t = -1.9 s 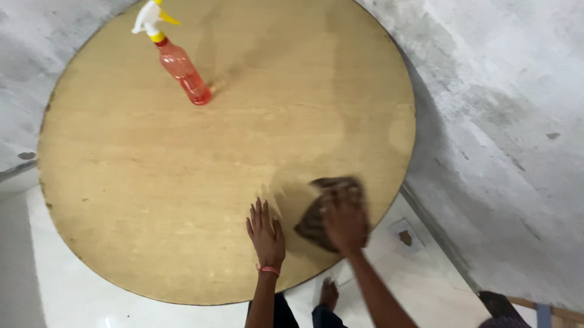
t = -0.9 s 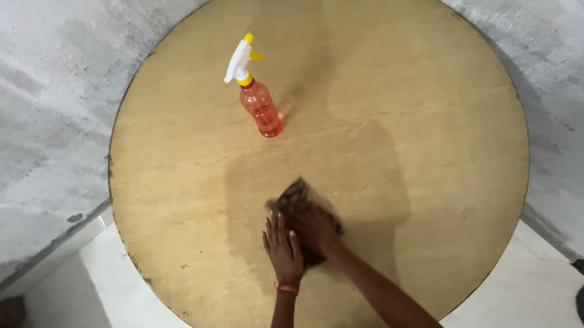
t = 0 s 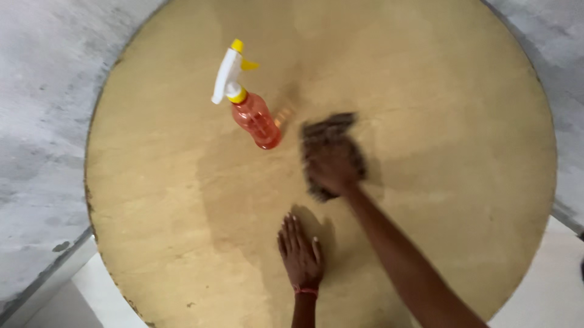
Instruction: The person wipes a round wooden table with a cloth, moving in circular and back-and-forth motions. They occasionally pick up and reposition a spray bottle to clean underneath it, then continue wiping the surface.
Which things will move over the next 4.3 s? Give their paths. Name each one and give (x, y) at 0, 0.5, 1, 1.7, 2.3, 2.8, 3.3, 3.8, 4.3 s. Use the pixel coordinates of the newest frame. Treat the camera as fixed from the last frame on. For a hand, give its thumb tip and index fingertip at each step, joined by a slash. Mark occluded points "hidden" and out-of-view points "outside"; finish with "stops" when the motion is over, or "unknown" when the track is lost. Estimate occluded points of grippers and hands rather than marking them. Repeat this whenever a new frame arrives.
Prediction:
dark patterned cloth: (332, 155) (395, 194) (454, 251) (439, 220) (445, 304) (297, 307) (396, 307) (365, 216) (272, 218)
left hand: (313, 238)/(293, 219) (311, 239)/(288, 219) (312, 241)/(291, 221) (322, 277)/(300, 253) (327, 288)/(305, 266) (260, 289)/(246, 263) (237, 260)/(229, 236) (234, 256)/(227, 229) (231, 250)/(222, 225)
right hand: (314, 170)/(315, 149) (412, 190)/(414, 166) (431, 245)/(451, 226) (425, 218)/(439, 198) (416, 309)/(436, 283) (279, 327)/(278, 290) (377, 300)/(408, 282) (335, 196)/(355, 178) (242, 219)/(245, 199)

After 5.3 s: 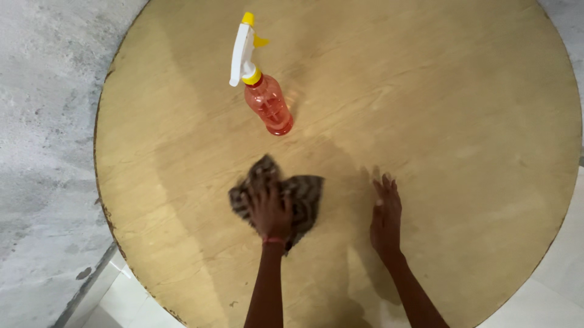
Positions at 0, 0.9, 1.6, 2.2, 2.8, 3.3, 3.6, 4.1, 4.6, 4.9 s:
dark patterned cloth: (276, 200) (352, 199) (264, 201) (250, 204) (449, 289) (435, 302) (368, 204) (267, 235) (324, 235) (382, 307)
left hand: (288, 193)/(271, 172) (369, 204)/(365, 176) (259, 203)/(252, 181) (254, 208)/(250, 183) (451, 296)/(475, 284) (428, 299)/(457, 288) (370, 209)/(377, 180) (266, 241)/(274, 212) (325, 242)/(342, 220) (382, 310)/(408, 303)
right hand: (379, 201)/(379, 180) (366, 211)/(369, 187) (254, 196)/(265, 173) (247, 208)/(256, 188) (450, 297)/(477, 294) (434, 296)/(465, 299) (365, 197)/(383, 187) (255, 230)/(278, 218) (320, 234)/(343, 226) (380, 310)/(406, 311)

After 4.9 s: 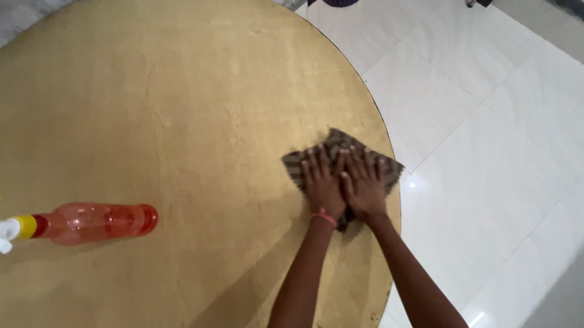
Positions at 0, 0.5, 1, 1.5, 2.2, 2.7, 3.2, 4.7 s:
dark patterned cloth: (342, 173) (360, 252) (345, 238) outside (235, 255) (231, 239) (239, 235) (334, 250)
red spray bottle: (73, 224) (73, 224) (73, 224) (73, 224) (73, 224) (87, 262) outside (284, 264)
left hand: (345, 174)/(340, 149) (371, 262)/(364, 233) (260, 319)/(230, 297) outside (66, 242)/outside (60, 250)/outside outside/(105, 324) (287, 216)/(285, 218)
right hand: (344, 175)/(348, 152) (362, 256)/(382, 232) (310, 225)/(332, 196) outside (211, 244)/(209, 219) (209, 228)/(204, 206) (213, 227)/(210, 205) (311, 240)/(321, 213)

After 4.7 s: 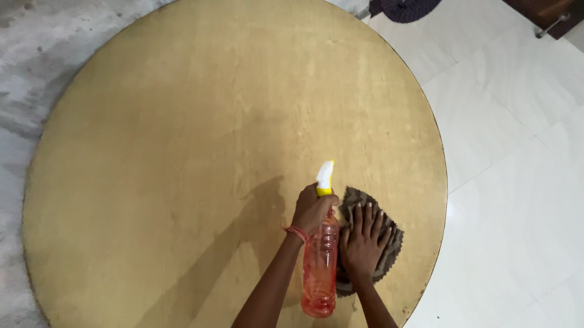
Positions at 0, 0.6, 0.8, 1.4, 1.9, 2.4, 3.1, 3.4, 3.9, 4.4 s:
dark patterned cloth: (368, 239) (373, 235) (374, 236) (301, 184) (405, 166) (381, 205) (236, 251) (240, 191) (368, 204) (265, 223)
red spray bottle: (322, 242) (336, 231) (333, 237) (270, 251) (264, 253) (266, 261) (223, 285) (221, 287) (222, 274) (215, 275)
left hand: (337, 199)/(333, 202) (354, 192)/(349, 186) (357, 195)/(355, 189) (281, 212)/(279, 199) (266, 211)/(262, 204) (267, 217)/(264, 211) (206, 241)/(204, 238) (206, 245)/(201, 241) (205, 234)/(195, 227) (197, 246)/(186, 230)
right hand: (347, 227)/(361, 205) (349, 222)/(365, 201) (349, 222)/(364, 200) (281, 185)/(280, 163) (396, 148)/(413, 133) (363, 186)/(386, 172) (229, 277)/(225, 261) (219, 195)/(214, 177) (356, 189)/(371, 171) (243, 235)/(239, 212)

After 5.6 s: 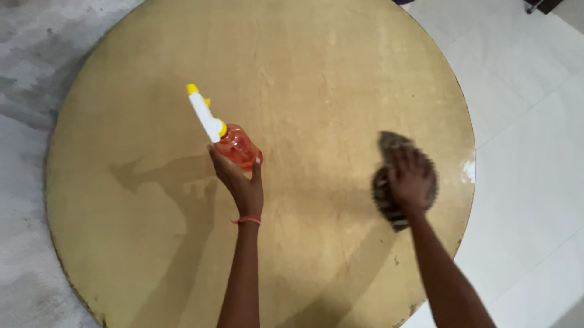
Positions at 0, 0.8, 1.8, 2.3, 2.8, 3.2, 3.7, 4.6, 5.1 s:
dark patterned cloth: (404, 180) (295, 245) (382, 236) (306, 301) (408, 272) (276, 325) (357, 207) outside (228, 207)
left hand: (260, 158)/(213, 146) (281, 247)/(261, 235) (287, 271)/(280, 248) (295, 268)/(291, 245) (287, 274)/(283, 252) (255, 271)/(247, 250) (274, 270)/(258, 254) outside (238, 300)/(208, 305)
right hand: (389, 167)/(395, 147) (274, 264)/(263, 233) (364, 219)/(376, 201) (282, 303)/(284, 276) (395, 257)/(412, 237) outside/(245, 296) (339, 199)/(339, 183) outside (211, 216)/(194, 195)

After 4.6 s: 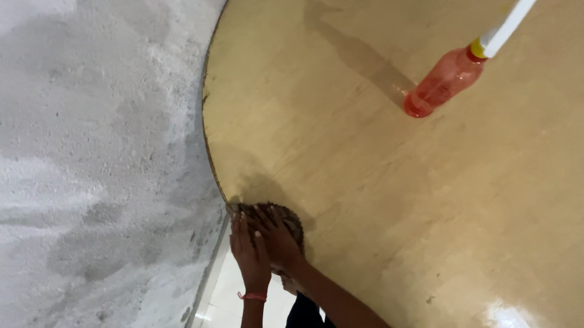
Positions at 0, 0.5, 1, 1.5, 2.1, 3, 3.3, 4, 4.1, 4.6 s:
dark patterned cloth: (269, 233) (370, 122) (271, 137) (353, 104) (278, 137) (356, 82) (290, 73) (377, 78) (375, 59) (259, 66)
left hand: (258, 233)/(245, 215) (308, 185)/(289, 165) (307, 194)/(277, 175) (307, 180)/(275, 164) (298, 184)/(270, 166) (262, 144)/(249, 129) (240, 128)/(229, 115) (264, 86)/(252, 63) (264, 82)/(251, 60) (267, 79)/(249, 52)
right hand: (254, 245)/(246, 216) (353, 114)/(360, 87) (249, 148)/(243, 124) (332, 110)/(324, 86) (264, 155)/(247, 134) (339, 68)/(360, 47) (269, 67)/(278, 46) (367, 63)/(385, 44) (363, 41)/(382, 24) (242, 76)/(236, 52)

